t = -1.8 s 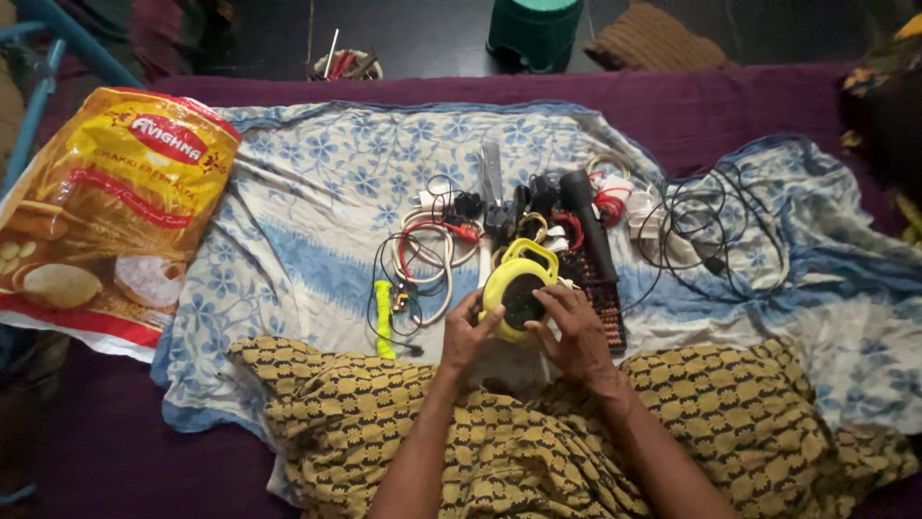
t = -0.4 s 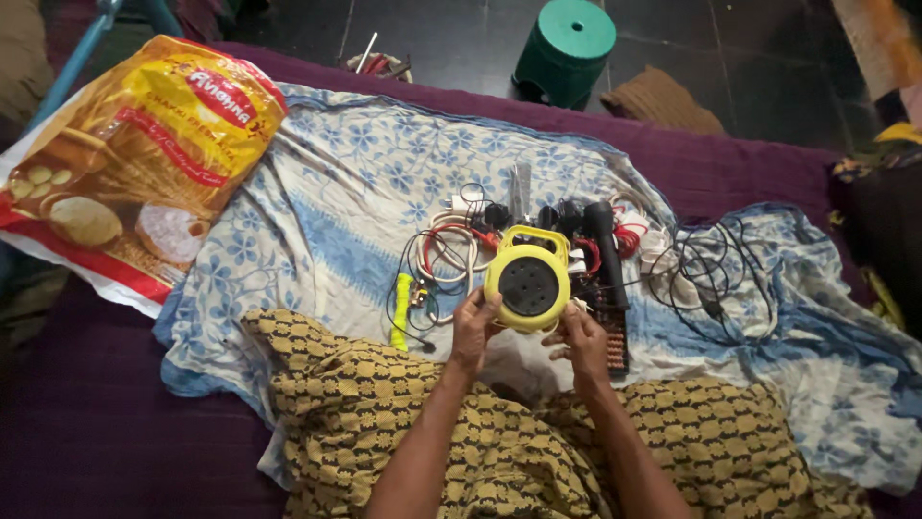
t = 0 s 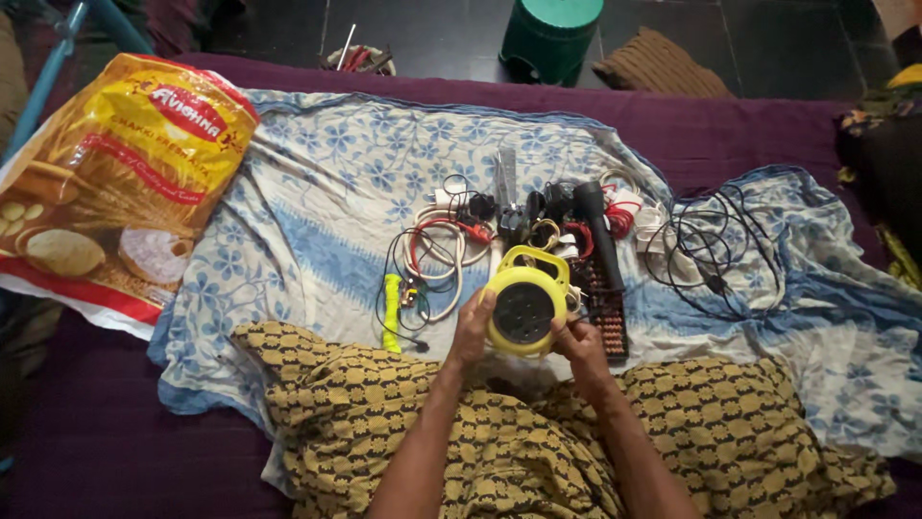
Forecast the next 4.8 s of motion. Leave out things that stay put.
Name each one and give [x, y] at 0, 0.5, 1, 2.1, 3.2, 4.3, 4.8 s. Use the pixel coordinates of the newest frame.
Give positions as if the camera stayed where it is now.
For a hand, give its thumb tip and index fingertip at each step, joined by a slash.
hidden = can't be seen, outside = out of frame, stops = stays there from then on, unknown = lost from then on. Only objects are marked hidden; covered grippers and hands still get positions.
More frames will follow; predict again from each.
yellow extension cord reel: [523, 308] [526, 310] [518, 309] [509, 298] [507, 289] stops
left hand: [492, 292]/[507, 286] [496, 292]/[510, 295] [493, 290]/[506, 291] [487, 291]/[490, 282] [484, 284]/[491, 284] [469, 280]/[481, 280] [476, 282]/[485, 281]
right hand: [558, 322]/[544, 321] [551, 332]/[555, 302] [520, 342]/[512, 307] [516, 285]/[521, 311] [501, 315]/[528, 276] [515, 320]/[511, 288] [514, 321]/[505, 277]

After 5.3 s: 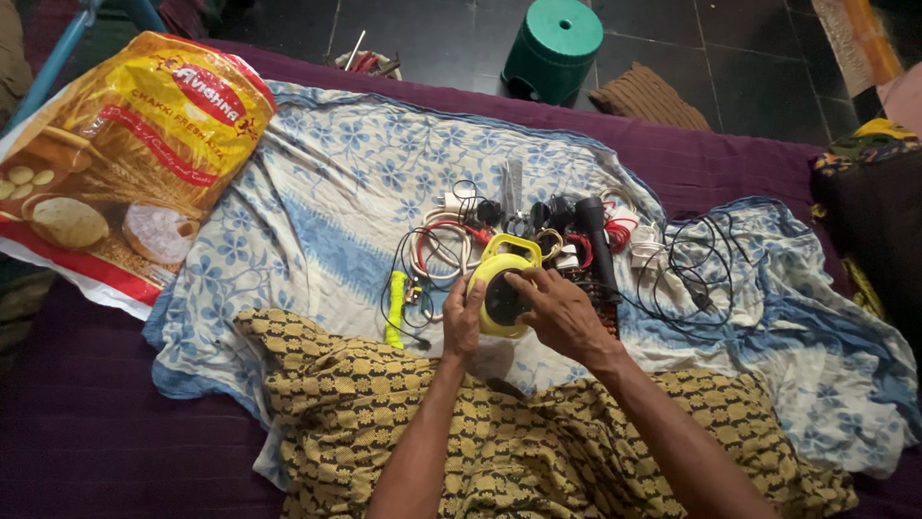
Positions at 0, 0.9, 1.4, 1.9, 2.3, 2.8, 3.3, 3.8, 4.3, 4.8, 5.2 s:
yellow extension cord reel: [504, 293] [504, 291] [501, 287] [498, 283] [496, 287] [506, 291] [502, 293] [483, 278] [479, 281] [490, 285] [500, 293]
left hand: [480, 281]/[487, 275] [477, 281]/[486, 277] [480, 281]/[481, 270] [466, 278]/[471, 269] [464, 276]/[475, 272] [483, 283]/[488, 274] [477, 281]/[480, 274] [439, 272]/[456, 265] [433, 276]/[451, 268] [446, 274]/[461, 267] [460, 277]/[473, 271]
right hand: [520, 324]/[510, 275] [490, 305]/[526, 294] [511, 279]/[514, 315] [501, 314]/[489, 311] [510, 336]/[489, 305] [500, 309]/[531, 290] [526, 299]/[531, 294] [557, 309]/[559, 287] [695, 263]/[689, 270] [695, 313]/[688, 307] [611, 351]/[621, 323]

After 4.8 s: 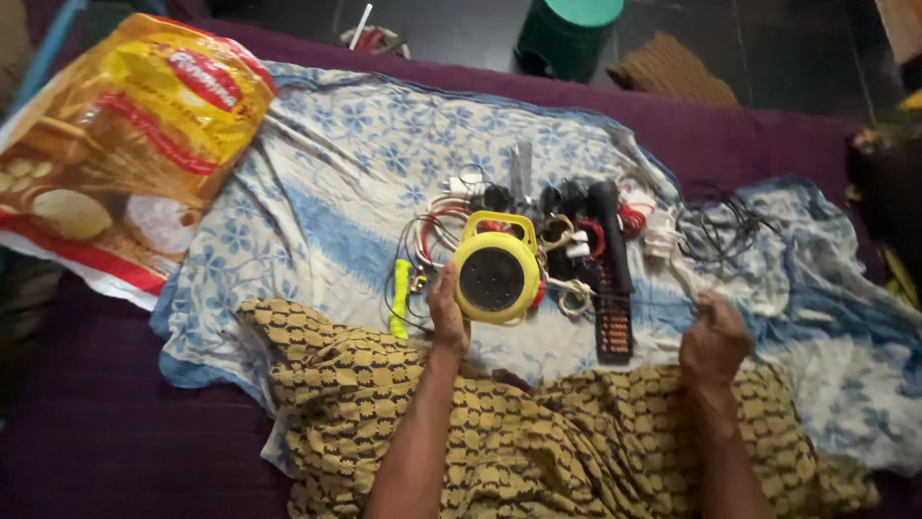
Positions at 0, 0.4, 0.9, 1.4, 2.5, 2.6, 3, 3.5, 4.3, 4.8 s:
yellow extension cord reel: [493, 275] [503, 284] [513, 279] [517, 285] [513, 281] [513, 280] [511, 276] [511, 272] [508, 281] [507, 279]
left hand: [447, 266]/[463, 257] [461, 268]/[475, 261] [480, 270]/[490, 262] [496, 275]/[499, 263] [489, 272]/[493, 263] [491, 272]/[494, 262] [494, 275]/[488, 261] [496, 282]/[489, 262] [480, 272]/[487, 263] [486, 274]/[487, 262]
right hand: [710, 303]/[702, 297] [620, 343]/[631, 314] [506, 309]/[527, 267] [521, 273]/[538, 276] [509, 312]/[522, 276] [507, 310]/[524, 273] [507, 286]/[533, 291] [540, 272]/[525, 297] [510, 315]/[515, 273] [499, 290]/[530, 283]

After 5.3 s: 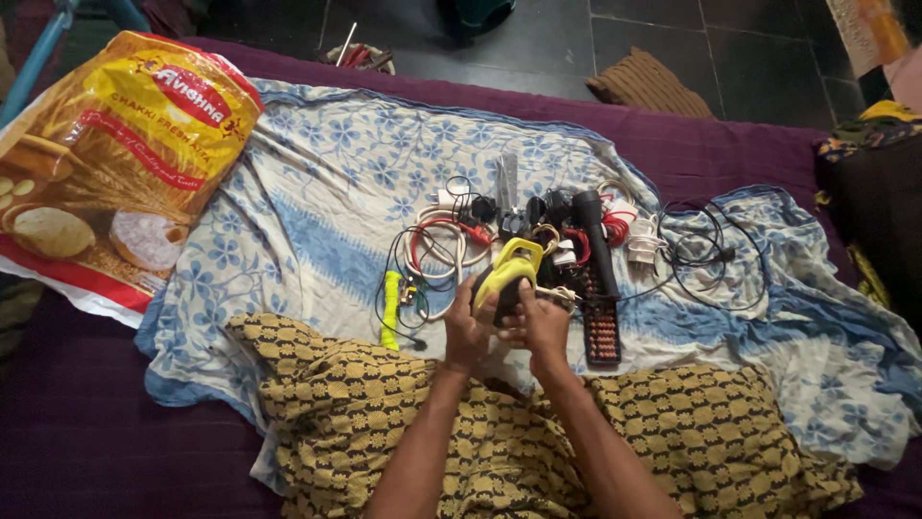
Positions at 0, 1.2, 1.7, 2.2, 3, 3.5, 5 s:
yellow extension cord reel: [506, 285] [504, 294] [508, 293] [509, 292] [507, 287] [499, 286] [476, 289]
left hand: [493, 294]/[481, 273] [481, 283]/[481, 271] [487, 286]/[482, 274] [492, 291]/[485, 276] [497, 294]/[493, 275] [473, 283]/[477, 271] [439, 287]/[460, 273]
right hand: [524, 284]/[514, 311] [504, 323]/[499, 287] [499, 314]/[527, 290] [516, 291]/[527, 314] [515, 288]/[511, 308] [535, 295]/[531, 290] [851, 298]/[838, 300]

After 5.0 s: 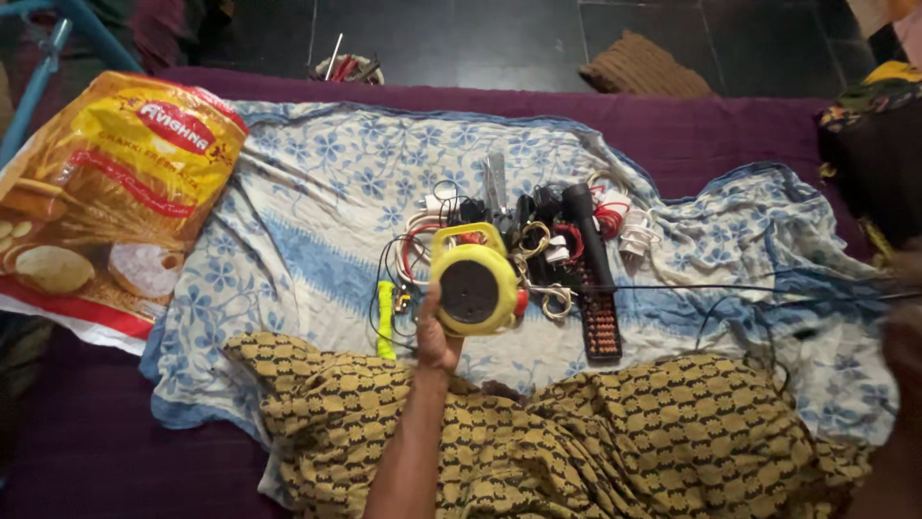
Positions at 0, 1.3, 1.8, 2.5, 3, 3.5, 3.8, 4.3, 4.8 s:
yellow extension cord reel: [471, 287] [487, 291] [481, 288] [501, 288] [503, 289] [502, 290] [504, 290] [500, 292] [505, 297]
left hand: [432, 288]/[454, 271] [459, 286]/[462, 276] [451, 288]/[455, 276] [472, 285]/[478, 276] [477, 284]/[482, 274] [479, 291]/[477, 274] [488, 298]/[483, 279] [473, 288]/[478, 276] [478, 284]/[488, 275]
right hand: [870, 270]/[858, 273] [543, 327]/[540, 300] [514, 302]/[516, 273] [494, 313]/[520, 271] [492, 310]/[526, 286] [495, 314]/[525, 281] [495, 309]/[521, 296] [509, 300]/[513, 311] [522, 321]/[504, 287]

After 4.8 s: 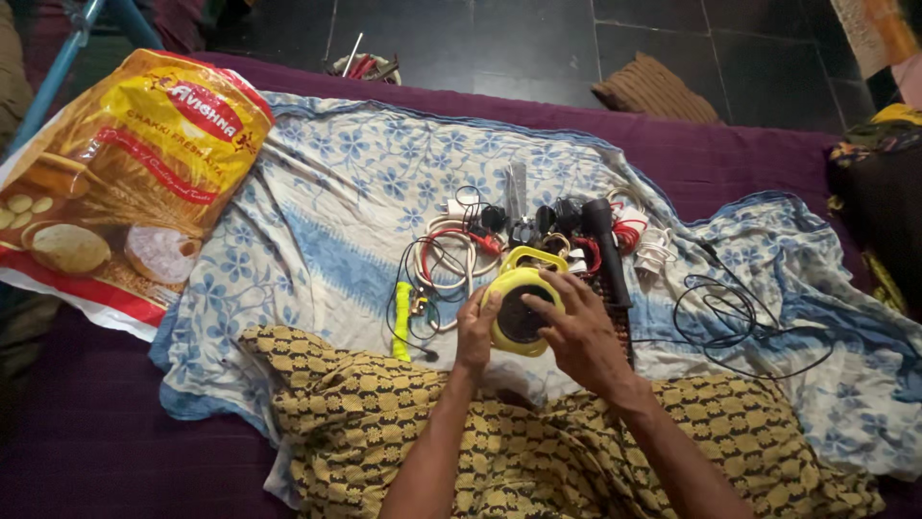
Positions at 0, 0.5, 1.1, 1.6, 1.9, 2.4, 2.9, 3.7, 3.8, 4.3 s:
yellow extension cord reel: [523, 308] [516, 307] [512, 302] [513, 304] [513, 302] [539, 319] [544, 327] [532, 322] [528, 318] [511, 289]
left hand: [496, 294]/[505, 285] [489, 295]/[500, 286] [483, 291]/[494, 285] [484, 291]/[494, 283] [485, 290]/[494, 283] [520, 306]/[525, 295] [512, 304]/[527, 302] [516, 304]/[523, 303] [510, 302]/[516, 299] [481, 288]/[495, 278]
right hand: [540, 333]/[525, 298] [517, 338]/[527, 288] [516, 334]/[529, 289] [511, 335]/[528, 290] [504, 328]/[537, 288] [525, 333]/[554, 340] [572, 336]/[591, 320] [552, 355]/[570, 326] [532, 357]/[554, 321] [519, 315]/[530, 284]

